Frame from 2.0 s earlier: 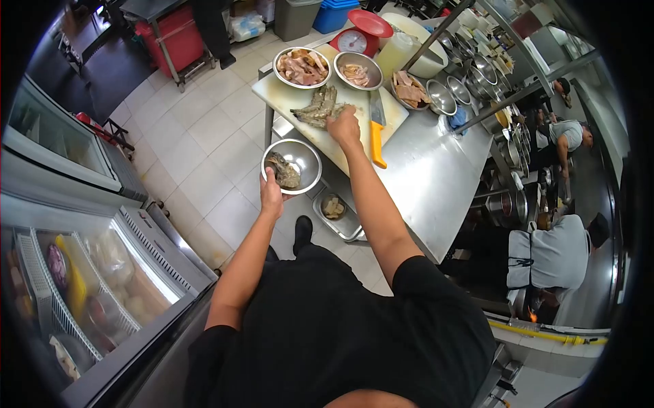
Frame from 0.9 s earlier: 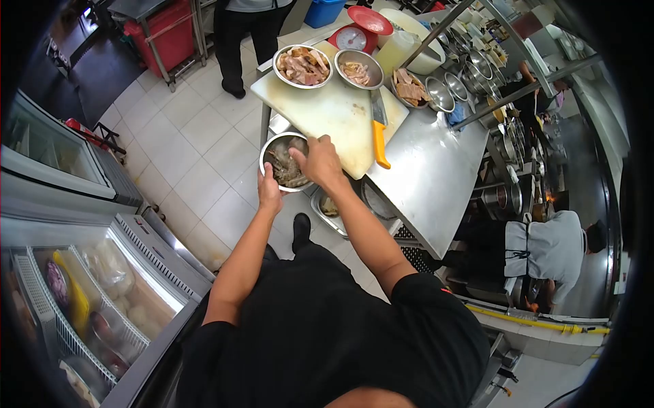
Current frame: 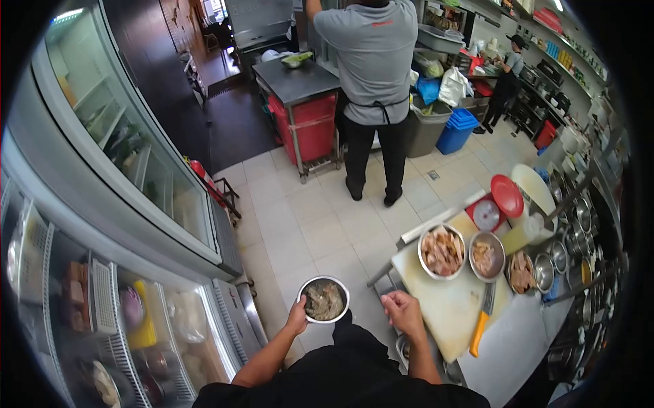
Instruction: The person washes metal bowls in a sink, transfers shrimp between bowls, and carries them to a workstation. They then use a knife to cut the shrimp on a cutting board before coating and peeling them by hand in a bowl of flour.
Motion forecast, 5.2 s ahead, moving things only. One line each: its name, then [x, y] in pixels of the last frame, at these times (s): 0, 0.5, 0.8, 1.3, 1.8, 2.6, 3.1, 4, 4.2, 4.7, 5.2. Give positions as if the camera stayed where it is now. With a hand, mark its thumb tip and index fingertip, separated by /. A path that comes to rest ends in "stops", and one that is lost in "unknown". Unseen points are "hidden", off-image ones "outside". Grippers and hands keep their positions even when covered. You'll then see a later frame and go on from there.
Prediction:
small steel bowl: [324, 300] [276, 239] [272, 207] [252, 174] [247, 154] [261, 112] [277, 98] [296, 81] stops
bunch of raw shrimp: [324, 301] [277, 239] [273, 207] [252, 175] [247, 155] [261, 113] [277, 99] [295, 82] stops
left hand: [304, 296]/[312, 296] [262, 234]/[271, 241] [257, 206]/[266, 208] [237, 174]/[247, 174] [234, 154]/[244, 153] [246, 114]/[255, 114] [263, 97]/[271, 100] [281, 83]/[287, 89] [285, 100]/[282, 102] stops
right hand: [383, 299]/[384, 304] [341, 230]/[338, 224] [339, 224]/[346, 220] [348, 253]/[354, 255] [340, 208]/[349, 221] [366, 211]/[369, 214] [366, 216]/[369, 217] [350, 173]/[349, 172] [345, 161]/[343, 160] [346, 161]/[352, 168] [347, 182]/[350, 186]

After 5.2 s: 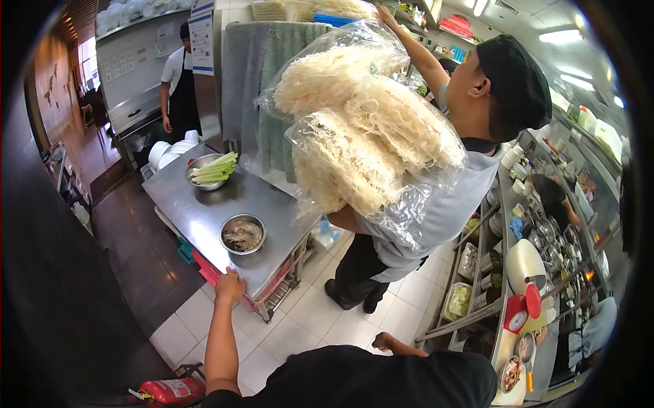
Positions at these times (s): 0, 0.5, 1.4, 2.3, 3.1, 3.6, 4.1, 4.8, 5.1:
steel pot of flour: hidden hidden [325, 88] [294, 97] [354, 80] [317, 182] [275, 203] stops
left hand: [245, 281]/[233, 271] [246, 282]/[230, 271] [253, 276]/[238, 284] [257, 265]/[248, 277] [232, 251]/[237, 258] [214, 234]/[206, 235] [257, 224]/[240, 226] [249, 226]/[240, 228] [216, 215]/[221, 218]
right hand: [372, 346]/[379, 350] [371, 343]/[377, 345] [357, 111]/[355, 112] [303, 97]/[304, 98] [375, 68]/[371, 72] [340, 170]/[342, 173] [294, 189]/[300, 190] [272, 216]/[270, 214] [266, 212]/[269, 212]

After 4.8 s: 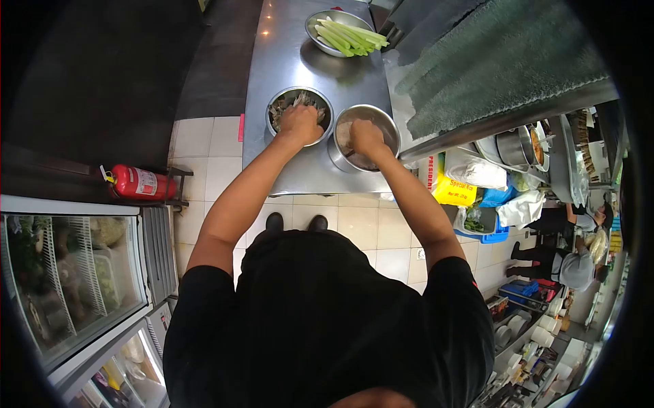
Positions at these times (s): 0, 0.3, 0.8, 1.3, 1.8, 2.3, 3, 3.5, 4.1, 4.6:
raw grey shrimp: hidden [287, 96] [288, 104] [294, 109] [296, 112] [290, 108] [282, 100] [293, 108] [299, 110] [293, 106]
left hand: [318, 129]/[308, 121] [289, 87]/[294, 93] [297, 105]/[297, 100] [298, 105]/[303, 103] [296, 107]/[304, 102] [291, 104]/[299, 97] [283, 95]/[290, 92] [293, 105]/[299, 99] [300, 106]/[305, 100] [294, 102]/[300, 95]
right hand: [355, 141]/[356, 136] [353, 131]/[357, 133] [348, 119]/[350, 122] [301, 119]/[302, 119] [303, 108]/[302, 105] [298, 111]/[297, 102] [352, 132]/[352, 130] [353, 141]/[353, 138] [307, 108]/[308, 103] [303, 112]/[300, 103]

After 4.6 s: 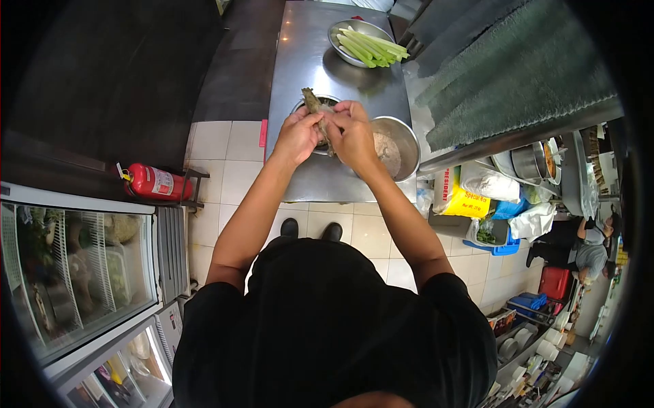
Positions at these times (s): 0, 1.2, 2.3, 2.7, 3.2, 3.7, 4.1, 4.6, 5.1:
raw grey shrimp: [319, 115] [287, 99] hidden hidden hidden hidden hidden hidden hidden
raw grey shrimp: hidden [305, 126] [356, 103] [316, 116] [315, 108] [328, 121] [325, 118] stops
left hand: [320, 112]/[325, 105] [298, 91]/[295, 86] [356, 114]/[358, 107] [312, 111]/[321, 111] [310, 111]/[319, 111] [323, 122]/[330, 117] [318, 125]/[325, 121] [317, 123]/[323, 113] [313, 122]/[323, 114]
right hand: [329, 122]/[326, 113] [316, 137]/[313, 129] [376, 90]/[373, 103] [374, 160]/[383, 151] [377, 145]/[382, 143] [336, 111]/[337, 113] [329, 129]/[328, 126] [330, 119]/[331, 116] [328, 131]/[328, 116]

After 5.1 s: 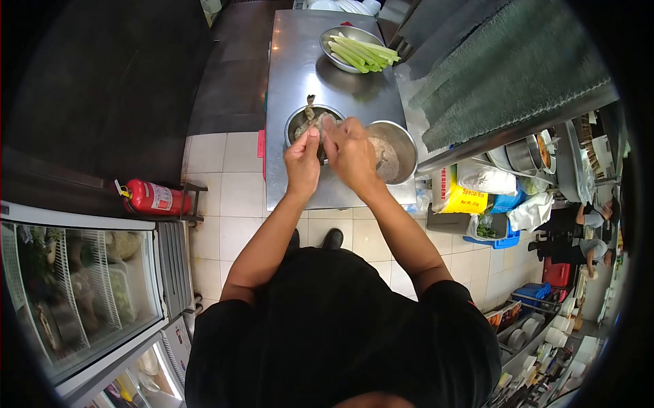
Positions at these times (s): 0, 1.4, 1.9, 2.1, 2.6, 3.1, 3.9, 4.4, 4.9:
raw grey shrimp: [322, 126] [316, 131] [285, 101] [278, 113] [285, 118] hidden hidden hidden hidden
raw grey shrimp: hidden hidden hidden hidden [312, 127] [348, 124] [310, 136] [313, 134] [320, 136]
left hand: [313, 131]/[322, 122] [312, 132]/[322, 130] [281, 99]/[287, 99] [273, 111]/[278, 110] [281, 117]/[285, 112] [331, 121]/[331, 121] [306, 136]/[313, 129] [309, 141]/[312, 132] [321, 143]/[321, 135]
right hand: [328, 138]/[328, 124] [322, 126]/[320, 119] [313, 145]/[316, 140] [303, 149]/[312, 142] [317, 135]/[322, 136] [350, 125]/[349, 123] [381, 164]/[382, 161] [377, 152]/[380, 152] [328, 142]/[329, 141]

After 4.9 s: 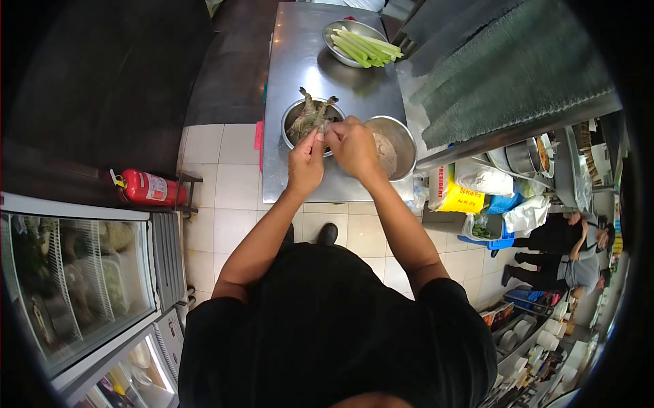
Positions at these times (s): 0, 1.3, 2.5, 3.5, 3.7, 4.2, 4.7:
raw grey shrimp: [320, 129] [323, 139] [271, 117] [292, 113] hidden hidden hidden
raw grey shrimp: hidden hidden hidden [338, 115] [342, 104] [317, 139] [311, 132]
left hand: [321, 135]/[321, 128] [314, 138]/[324, 137] [262, 114]/[267, 107] [301, 118]/[296, 109] [322, 111]/[328, 113] [317, 121]/[325, 121] [311, 124]/[314, 116]
right hand: [329, 134]/[329, 134] [339, 137]/[340, 132] [312, 130]/[311, 131] [343, 113]/[343, 118] [349, 118]/[350, 109] [392, 159]/[395, 154] [390, 143]/[392, 144]

